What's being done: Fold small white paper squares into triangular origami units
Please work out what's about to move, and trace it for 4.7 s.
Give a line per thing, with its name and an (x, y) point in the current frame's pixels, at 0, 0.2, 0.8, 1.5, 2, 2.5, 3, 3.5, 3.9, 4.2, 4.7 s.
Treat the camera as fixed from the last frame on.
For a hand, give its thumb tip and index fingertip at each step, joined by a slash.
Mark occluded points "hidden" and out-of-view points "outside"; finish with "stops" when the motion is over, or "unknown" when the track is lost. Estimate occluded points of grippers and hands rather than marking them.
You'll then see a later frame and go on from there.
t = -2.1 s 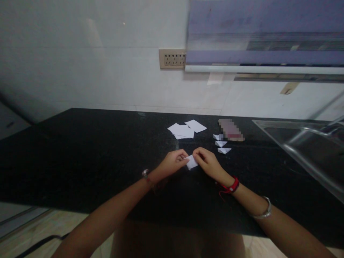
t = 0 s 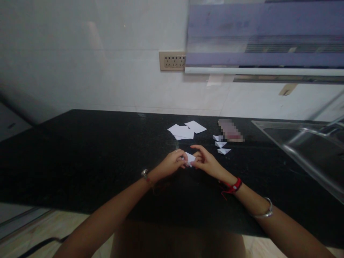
left hand: (187, 161)/(188, 163) (188, 162)/(189, 164) (188, 160)/(187, 161) (190, 161)/(187, 146) (185, 158)/(187, 159) (189, 157)/(187, 159) (187, 158)/(186, 160) (186, 158)/(186, 160) (189, 159)/(190, 156) (189, 159)/(189, 157) (189, 158)/(187, 160)
right hand: (192, 163)/(191, 149) (193, 161)/(193, 151) (192, 164)/(192, 159) (192, 162)/(192, 154) (194, 161)/(189, 157) (198, 161)/(191, 159) (195, 162)/(189, 160) (194, 164)/(187, 161) (192, 158)/(192, 155) (192, 159)/(193, 151) (192, 161)/(193, 152)

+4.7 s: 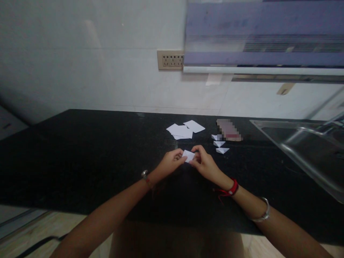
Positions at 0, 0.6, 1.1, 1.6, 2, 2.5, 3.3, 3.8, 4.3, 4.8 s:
small folded white paper: (189, 156) (188, 163) (188, 153) (187, 152) (187, 154) (186, 156) (184, 153) (185, 153) (186, 156) (191, 164)
left hand: (187, 158)/(186, 160) (188, 158)/(187, 161) (187, 157)/(187, 154) (187, 157)/(187, 153) (187, 156)/(187, 157) (186, 159)/(186, 158) (185, 158)/(189, 153) (187, 157)/(187, 148) (184, 154)/(185, 157) (190, 162)/(189, 161)
right hand: (191, 161)/(191, 152) (191, 158)/(191, 161) (193, 156)/(192, 154) (192, 159)/(190, 154) (190, 163)/(189, 156) (192, 159)/(188, 153) (190, 160)/(184, 152) (191, 162)/(186, 150) (190, 161)/(188, 156) (192, 156)/(192, 160)

